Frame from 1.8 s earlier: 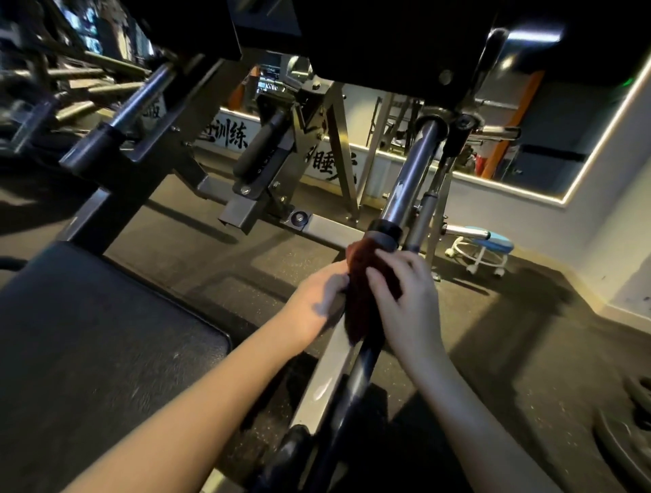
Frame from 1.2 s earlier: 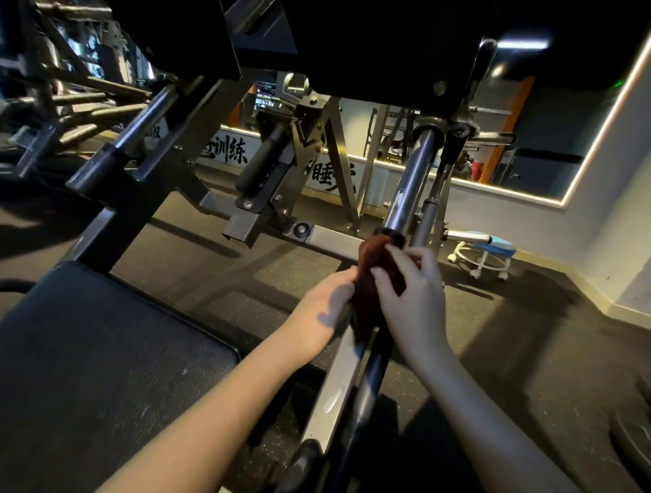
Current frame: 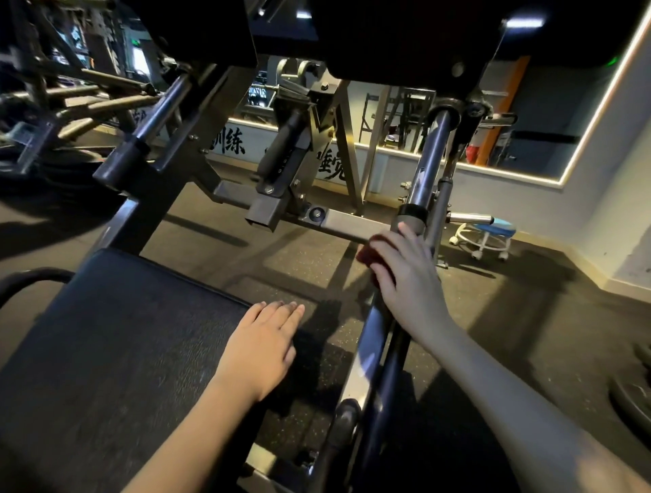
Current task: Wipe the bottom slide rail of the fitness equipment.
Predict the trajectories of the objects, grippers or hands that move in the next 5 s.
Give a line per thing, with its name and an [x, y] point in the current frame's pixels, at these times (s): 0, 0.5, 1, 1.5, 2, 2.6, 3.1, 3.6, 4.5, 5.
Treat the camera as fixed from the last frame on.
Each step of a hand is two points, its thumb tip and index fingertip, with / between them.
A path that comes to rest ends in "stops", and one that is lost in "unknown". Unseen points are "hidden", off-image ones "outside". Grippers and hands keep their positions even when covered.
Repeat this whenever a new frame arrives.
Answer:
dark red cleaning cloth: [370, 254] [375, 250] [390, 218] [383, 244] [381, 251] [435, 182] [418, 173] [417, 175] [418, 159] [421, 136]
left hand: [287, 349]/[287, 328] [285, 348]/[284, 324] [279, 361]/[285, 324] [293, 334]/[304, 292] [295, 330]/[304, 292] [390, 249]/[385, 220] [408, 246]/[398, 223] [411, 243]/[408, 202] [418, 241]/[412, 195] [417, 241]/[410, 197]
right hand: [377, 262]/[372, 239] [384, 244]/[377, 228] [396, 214]/[390, 195] [393, 249]/[392, 224] [387, 252]/[384, 233] [433, 179]/[438, 156] [419, 172]/[419, 154] [412, 165]/[407, 155] [415, 150]/[414, 140] [428, 127]/[427, 117]

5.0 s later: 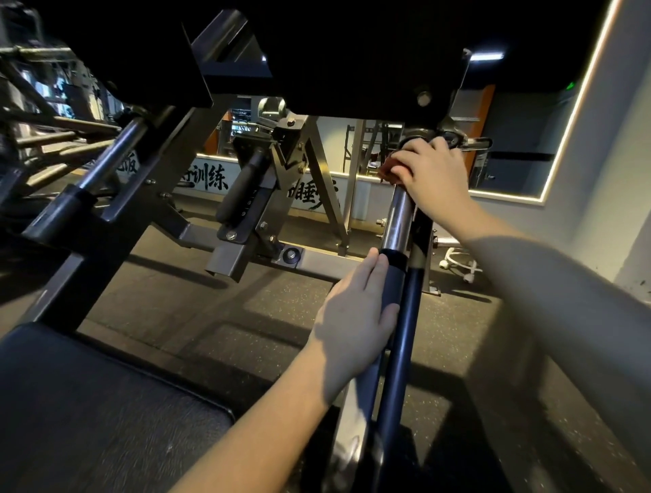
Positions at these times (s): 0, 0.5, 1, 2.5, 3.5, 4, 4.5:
dark red cleaning cloth: [392, 170] [388, 191] [381, 232] [348, 406] [331, 440] [337, 460] [352, 414]
left hand: [395, 294]/[383, 241] [395, 291]/[382, 241] [396, 296]/[385, 248] [245, 435]/[250, 395] [245, 438]/[251, 390] [240, 438]/[255, 385] [242, 437]/[255, 384]
right hand: [398, 159]/[396, 148] [389, 184]/[385, 173] [385, 232]/[380, 217] [356, 414]/[349, 385] [339, 460]/[342, 416] [354, 492]/[340, 418] [361, 422]/[356, 389]

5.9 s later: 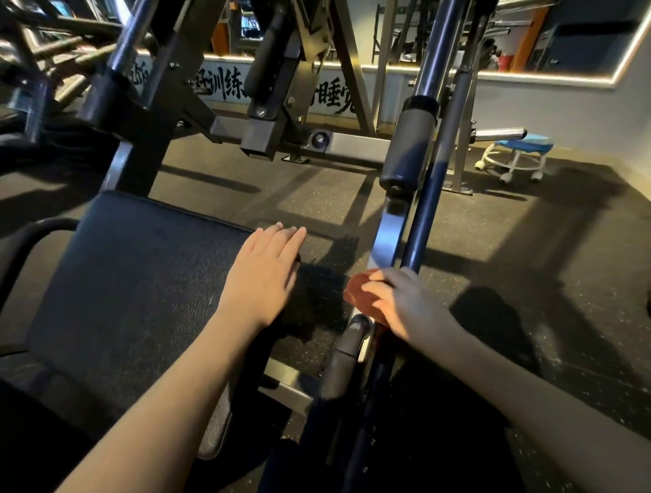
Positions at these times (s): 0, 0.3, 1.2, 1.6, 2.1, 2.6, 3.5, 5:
dark red cleaning cloth: [363, 295] [353, 324] [352, 337] [344, 348] [358, 333] [412, 292] [394, 311] [396, 314]
right hand: [375, 306]/[370, 265] [355, 316]/[343, 307] [354, 334]/[346, 320] [345, 334]/[334, 330] [356, 319]/[345, 313] [415, 291]/[416, 263] [403, 327]/[402, 306] [401, 327]/[400, 305]

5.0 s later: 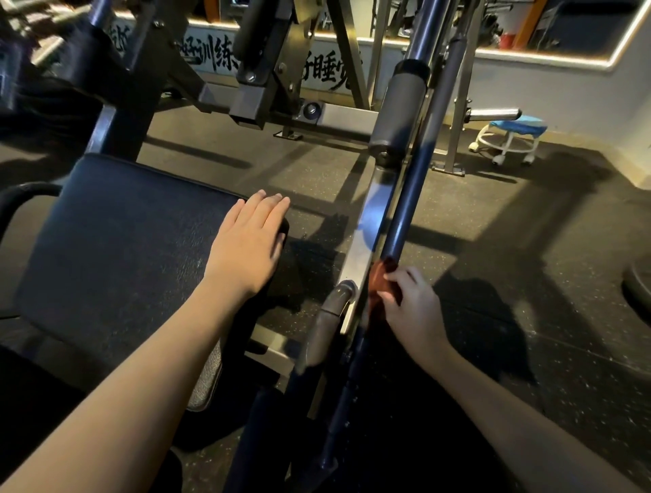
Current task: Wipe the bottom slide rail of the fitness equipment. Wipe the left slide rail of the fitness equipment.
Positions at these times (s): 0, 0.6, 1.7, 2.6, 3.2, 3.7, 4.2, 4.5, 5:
dark red cleaning cloth: [381, 282] [328, 237] [276, 182] hidden hidden hidden hidden hidden hidden
left hand: [279, 234]/[280, 200] [266, 227]/[259, 189] [209, 213]/[196, 193] unknown
right hand: [385, 294]/[385, 273] [327, 221]/[321, 197] [276, 179]/[273, 154] unknown

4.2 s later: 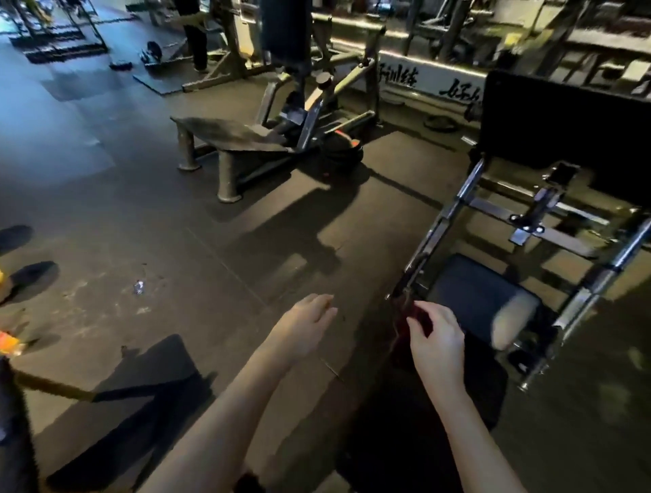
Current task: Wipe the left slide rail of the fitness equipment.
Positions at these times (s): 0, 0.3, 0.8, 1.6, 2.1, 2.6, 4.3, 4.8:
dark red cleaning cloth: [408, 329] [362, 284] [391, 217] [434, 204] [462, 199] [470, 183] [473, 177] [464, 189]
left hand: [334, 307]/[332, 296] [306, 253]/[313, 246] [359, 200]/[365, 199] [417, 188]/[421, 188] [457, 185]/[461, 183] [464, 176]/[469, 176] [464, 175]/[470, 180] [460, 181]/[467, 183]
right hand: [411, 321]/[417, 303] [371, 275]/[384, 260] [393, 213]/[403, 205] [439, 200]/[444, 196] [467, 193]/[471, 188] [472, 181]/[476, 175] [475, 180]/[479, 173] [464, 191]/[467, 186]

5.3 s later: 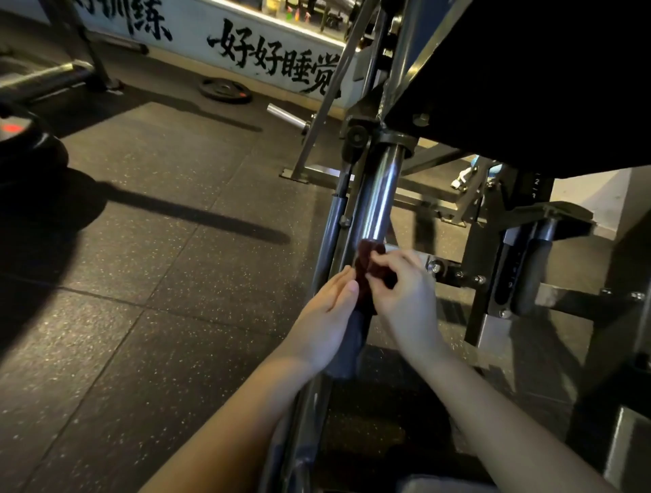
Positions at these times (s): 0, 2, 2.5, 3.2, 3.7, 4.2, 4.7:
dark red cleaning cloth: [371, 268] [357, 319] [353, 334] [353, 414] [325, 450] [323, 422] [328, 389]
left hand: [357, 280]/[370, 264] [335, 321]/[340, 313] [339, 322]/[349, 317] [338, 399]/[333, 351] [318, 419]/[316, 420] [334, 415]/[327, 398] [323, 399]/[319, 380]
right hand: [371, 276]/[371, 255] [362, 325]/[376, 292] [354, 333]/[379, 299] [347, 431]/[350, 396] [320, 465]/[319, 427] [336, 442]/[315, 434] [396, 472]/[391, 456]

